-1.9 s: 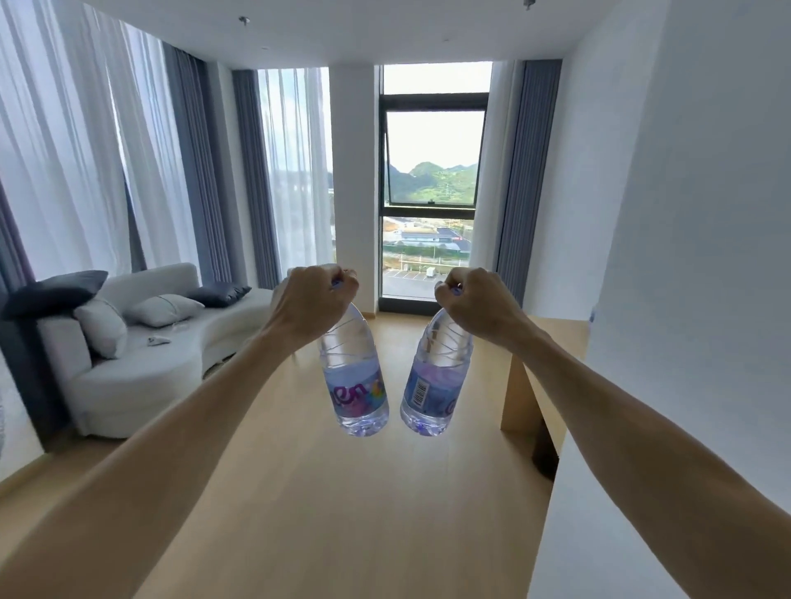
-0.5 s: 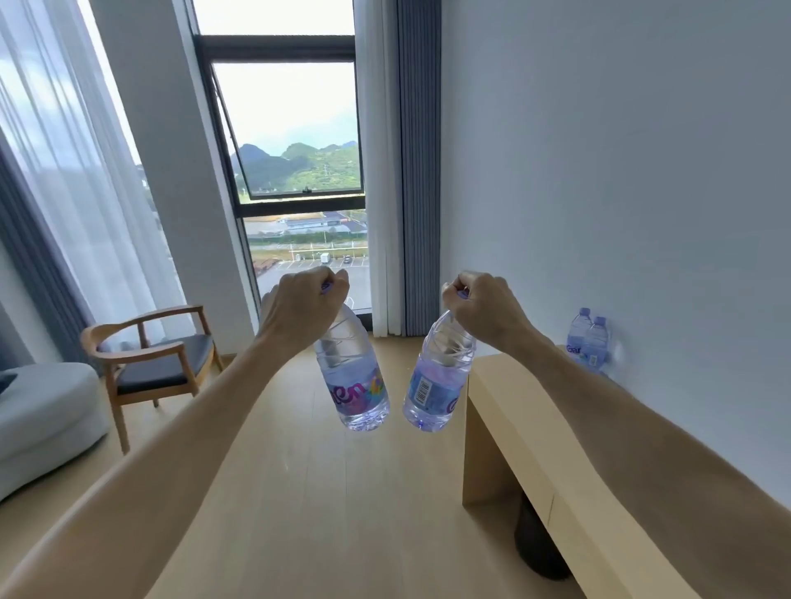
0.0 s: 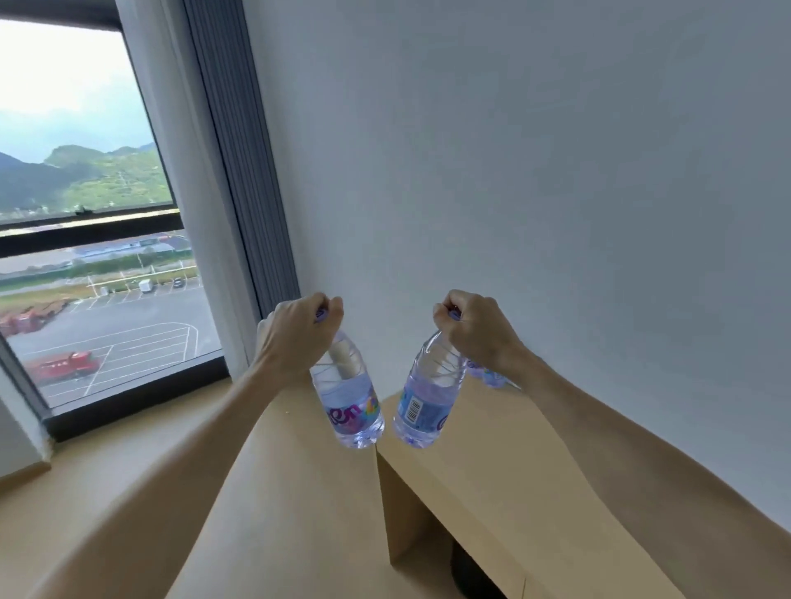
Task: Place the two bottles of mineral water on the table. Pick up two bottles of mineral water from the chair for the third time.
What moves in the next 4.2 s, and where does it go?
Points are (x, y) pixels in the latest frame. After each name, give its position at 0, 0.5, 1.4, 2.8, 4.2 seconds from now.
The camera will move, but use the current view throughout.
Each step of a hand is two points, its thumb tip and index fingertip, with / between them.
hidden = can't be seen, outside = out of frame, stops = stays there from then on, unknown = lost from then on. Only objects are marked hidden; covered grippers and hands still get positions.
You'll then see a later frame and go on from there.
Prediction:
water bottle with colorful label: (346, 389) (437, 328) (512, 347) (514, 368) hidden
water bottle with blue label: (430, 389) (486, 337) (540, 358) (538, 382) hidden
left hand: (331, 295)/(313, 328) (433, 274)/(419, 289) (527, 327)/(516, 330) (494, 381)/(498, 379) (663, 288)/(675, 281)
right hand: (439, 308)/(449, 328) (501, 288)/(506, 299) (552, 342)/(556, 346) (532, 392)/(539, 391) (692, 368)/(728, 370)

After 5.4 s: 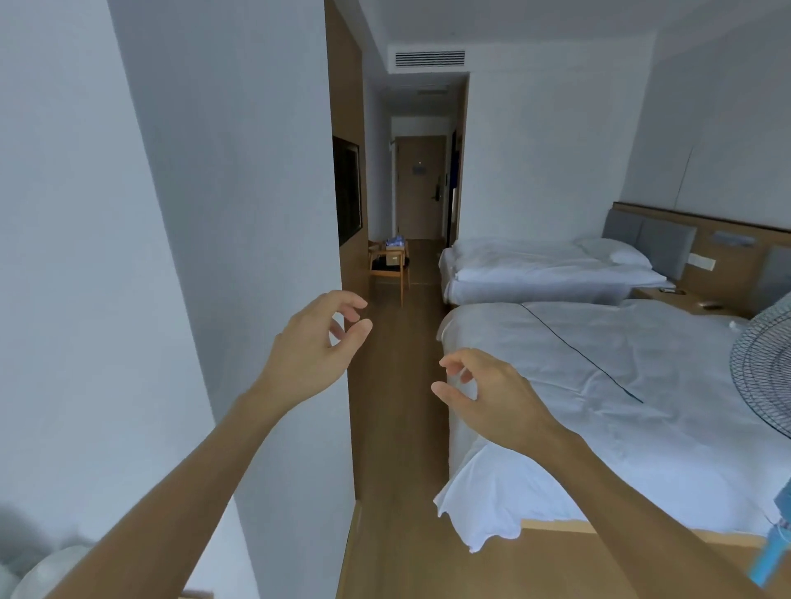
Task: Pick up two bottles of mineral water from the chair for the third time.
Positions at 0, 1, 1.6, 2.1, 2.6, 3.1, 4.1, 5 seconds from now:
left hand: (368, 321)/(367, 304) (411, 220)/(411, 215) (402, 209)/(403, 206) (400, 203)/(401, 200) (409, 198)/(409, 196) (412, 200)/(412, 198) (415, 197)/(415, 195) (407, 203)/(407, 202)
right hand: (433, 383)/(439, 364) (435, 251)/(437, 246) (421, 235)/(422, 232) (416, 221)/(418, 219) (423, 213)/(425, 211) (424, 213)/(425, 212) (424, 205)/(425, 205) (416, 210)/(417, 209)

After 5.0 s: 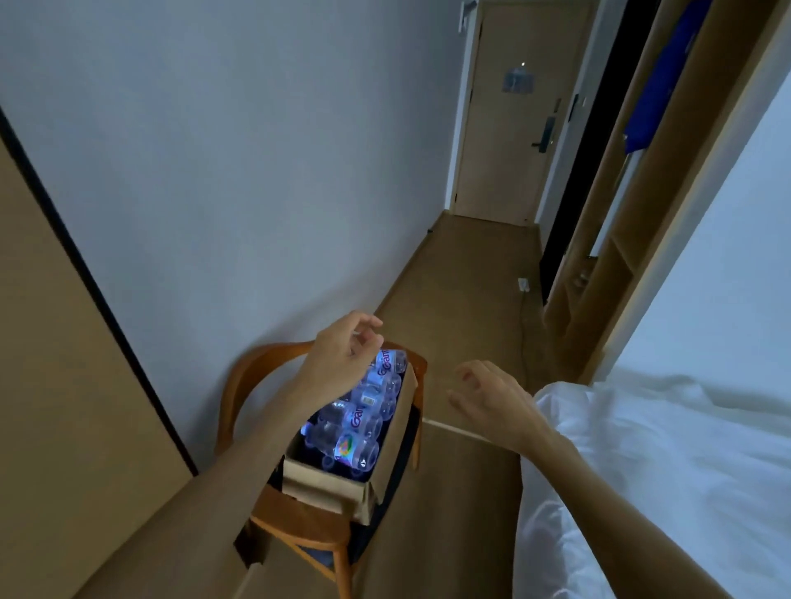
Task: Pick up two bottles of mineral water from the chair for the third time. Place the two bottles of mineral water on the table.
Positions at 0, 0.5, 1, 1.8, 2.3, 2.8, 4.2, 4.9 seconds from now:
water bottle with blue label: (382, 382) (382, 382) (382, 382) (382, 382) (376, 382) (375, 375) (376, 298) hidden
water bottle with colorful label: (387, 361) (387, 361) (387, 361) (387, 361) (382, 361) (382, 355) (379, 237) (301, 561)
left hand: (380, 337)/(385, 325) (377, 297)/(382, 288) (337, 319)/(335, 318) (340, 362)/(336, 365) (346, 358)/(340, 365) (347, 348)/(344, 358) (312, 265)/(312, 296) unknown
right hand: (443, 392)/(450, 388) (427, 315)/(425, 308) (375, 314)/(373, 312) (345, 342)/(336, 345) (346, 351)/(335, 350) (348, 341)/(350, 338) (295, 227)/(298, 239) unknown

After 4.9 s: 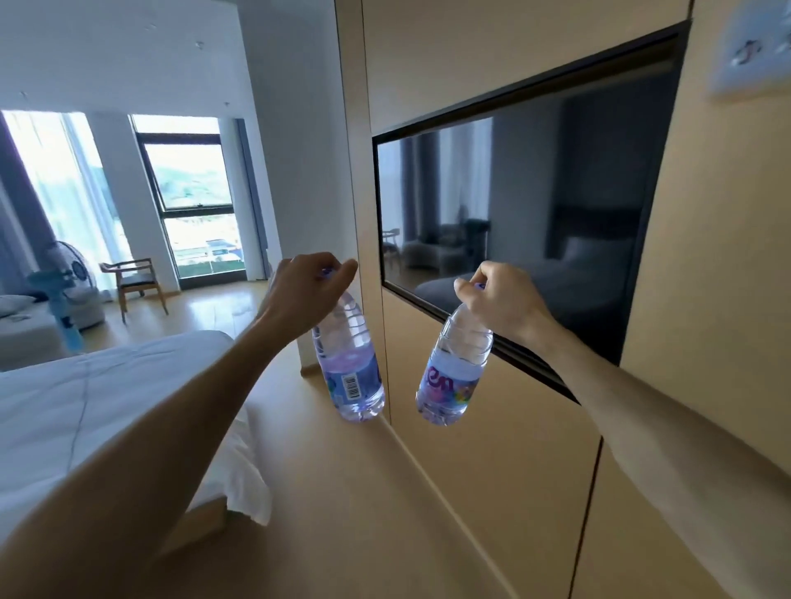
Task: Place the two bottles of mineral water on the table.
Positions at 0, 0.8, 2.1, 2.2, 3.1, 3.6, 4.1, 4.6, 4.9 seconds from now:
water bottle with blue label: (347, 358) (289, 274) (246, 235) (245, 234) (225, 228) (214, 224) (208, 222) (212, 219) (218, 216)
water bottle with colorful label: (455, 364) (342, 266) (274, 231) (272, 230) (243, 228) (231, 223) (223, 222) (225, 219) (229, 217)
left hand: (352, 261)/(344, 283) (282, 221)/(278, 234) (241, 207)/(238, 215) (239, 207)/(236, 214) (220, 210)/(219, 215) (208, 208)/(208, 213) (203, 207)/(202, 213) (209, 206)/(208, 211) (215, 205)/(214, 209)
right hand: (459, 281)/(474, 297) (336, 226)/(343, 234) (269, 210)/(272, 213) (267, 208)/(270, 212) (239, 212)/(242, 214) (226, 208)/(228, 209) (220, 209)/(222, 211) (224, 208)/(225, 210) (229, 206)/(230, 208)

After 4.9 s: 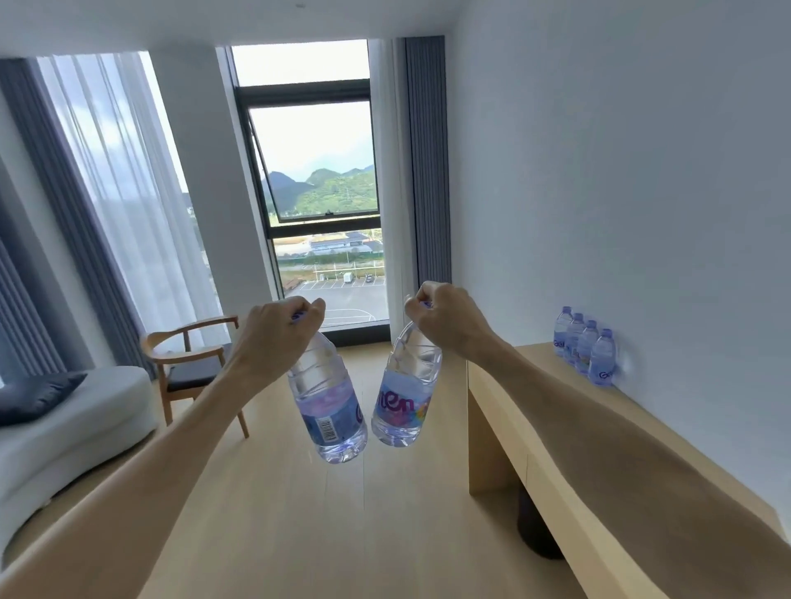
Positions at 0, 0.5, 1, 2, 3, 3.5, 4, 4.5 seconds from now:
water bottle with blue label: (326, 398) (398, 315) (452, 284) (589, 330) (613, 361) (618, 370) stops
water bottle with colorful label: (407, 385) (451, 323) (495, 293) (614, 330) (624, 358) (637, 383) (636, 381) (618, 352)
left hand: (318, 300)/(310, 335) (391, 262)/(383, 282) (453, 243)/(441, 255) (603, 304)/(590, 306) (624, 344)/(627, 343) (590, 379)/(594, 381) (592, 375)/(598, 376) (596, 333)/(598, 333)
right hand: (406, 300)/(412, 311) (457, 267)/(464, 280) (508, 251)/(511, 261) (636, 310)/(637, 318) (628, 351)/(639, 352) (621, 391)/(638, 393) (622, 388)/(636, 392) (619, 356)/(638, 362)

